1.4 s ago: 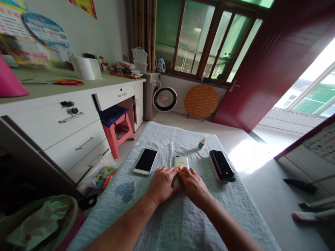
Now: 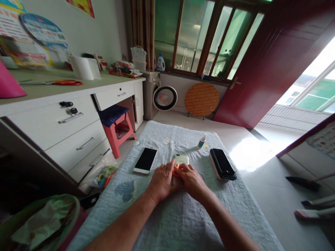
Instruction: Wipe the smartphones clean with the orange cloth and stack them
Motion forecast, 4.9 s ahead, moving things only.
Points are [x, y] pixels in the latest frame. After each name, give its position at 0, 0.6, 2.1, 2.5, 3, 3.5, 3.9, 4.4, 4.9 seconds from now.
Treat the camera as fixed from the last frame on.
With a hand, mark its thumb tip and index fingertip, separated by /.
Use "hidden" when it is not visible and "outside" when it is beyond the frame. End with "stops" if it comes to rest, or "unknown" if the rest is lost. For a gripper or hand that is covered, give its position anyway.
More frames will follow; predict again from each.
orange cloth: [177, 170] [177, 172] [183, 162] [176, 176] [184, 176] [181, 170] [185, 173] [186, 168] [188, 183]
left hand: [181, 185]/[177, 160] [181, 186]/[178, 161] [175, 189]/[177, 166] [178, 186]/[178, 167] [174, 188]/[178, 170] stops
right hand: [177, 179]/[173, 175] [179, 182]/[174, 178] [184, 170]/[181, 168] [180, 188]/[173, 183] [187, 185]/[180, 181] [182, 179]/[177, 174] [188, 182]/[181, 176] [189, 176]/[183, 171] [188, 190]/[184, 191]

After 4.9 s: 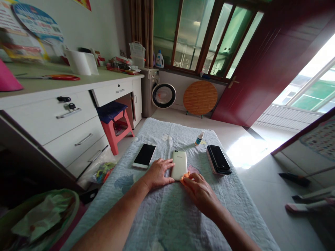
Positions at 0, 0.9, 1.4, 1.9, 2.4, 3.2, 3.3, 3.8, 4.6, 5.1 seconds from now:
orange cloth: [185, 177] [177, 183] [177, 183] [179, 183] [176, 181] [180, 156] [178, 156] [180, 173] [184, 169] [186, 175]
left hand: [172, 182]/[175, 165] [172, 173]/[176, 165] [172, 173]/[176, 164] [172, 175]/[176, 164] [173, 177]/[176, 165] [173, 179]/[176, 165] stops
right hand: [185, 183]/[181, 184] [176, 180]/[177, 182] [177, 180]/[179, 182] [178, 180]/[180, 182] [176, 180]/[178, 180] [179, 153]/[179, 156] [177, 155]/[177, 158] [182, 179]/[177, 179] [186, 172]/[181, 174] [186, 180]/[181, 181]

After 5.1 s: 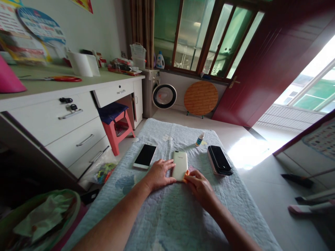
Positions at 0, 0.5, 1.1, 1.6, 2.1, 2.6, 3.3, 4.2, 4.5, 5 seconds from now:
orange cloth: [186, 176] [185, 162] [179, 153] [179, 153] [177, 152] [176, 151] [177, 152] [184, 155] [181, 154] [174, 152]
right hand: [186, 180]/[182, 182] [185, 161]/[185, 166] [179, 152]/[178, 155] [179, 152]/[178, 155] [176, 151]/[175, 154] [176, 151]/[175, 154] [176, 151]/[175, 155] [184, 152]/[184, 158] [182, 156]/[180, 157] [173, 158]/[171, 159]

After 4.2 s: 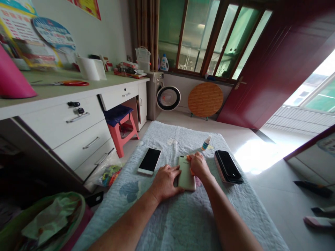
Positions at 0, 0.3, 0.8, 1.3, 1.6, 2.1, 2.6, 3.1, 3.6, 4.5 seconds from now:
orange cloth: [189, 160] [186, 159] [180, 157] [180, 157] [180, 158] [179, 160] [180, 157] [181, 161] stops
right hand: [190, 157]/[189, 163] [188, 161]/[185, 163] [178, 164]/[176, 164] [180, 159]/[178, 157] [179, 165]/[178, 167] [179, 161]/[178, 161] [178, 161]/[178, 163] [180, 163]/[181, 167] [182, 161]/[179, 158] [183, 161]/[182, 159]

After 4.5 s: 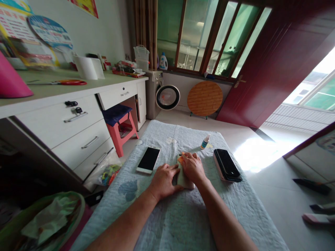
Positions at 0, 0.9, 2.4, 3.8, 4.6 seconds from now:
orange cloth: [181, 159] [185, 159] [193, 170] [176, 177] hidden
left hand: [184, 190]/[183, 172] [183, 190]/[182, 172] [182, 188]/[182, 171] [181, 186]/[181, 168] [177, 178]/[182, 169]
right hand: [182, 160]/[181, 158] [186, 162]/[186, 158] [197, 185]/[188, 177] [186, 191]/[172, 180] [186, 181]/[186, 191]

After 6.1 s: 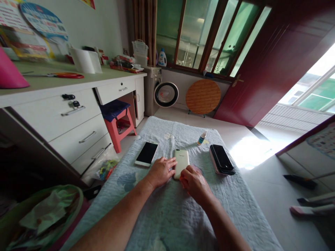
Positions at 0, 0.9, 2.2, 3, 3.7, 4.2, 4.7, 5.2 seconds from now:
pale gold smartphone: [182, 164] [182, 164] [182, 164] [182, 164] [182, 164] [185, 160] [190, 163] [184, 165]
orange cloth: hidden hidden [192, 182] [209, 177] stops
left hand: [175, 172]/[178, 163] [175, 173]/[178, 164] [175, 171]/[177, 163] [174, 163]/[175, 159] [172, 162]/[173, 157] [175, 160]/[177, 155] [174, 160]/[176, 155] [174, 159]/[173, 153]
right hand: [184, 178]/[183, 182] [192, 171]/[189, 174] [191, 176]/[190, 180] [191, 170]/[185, 165] [184, 171]/[183, 166] [182, 170]/[185, 167] [200, 167]/[194, 161] [194, 169]/[191, 163]

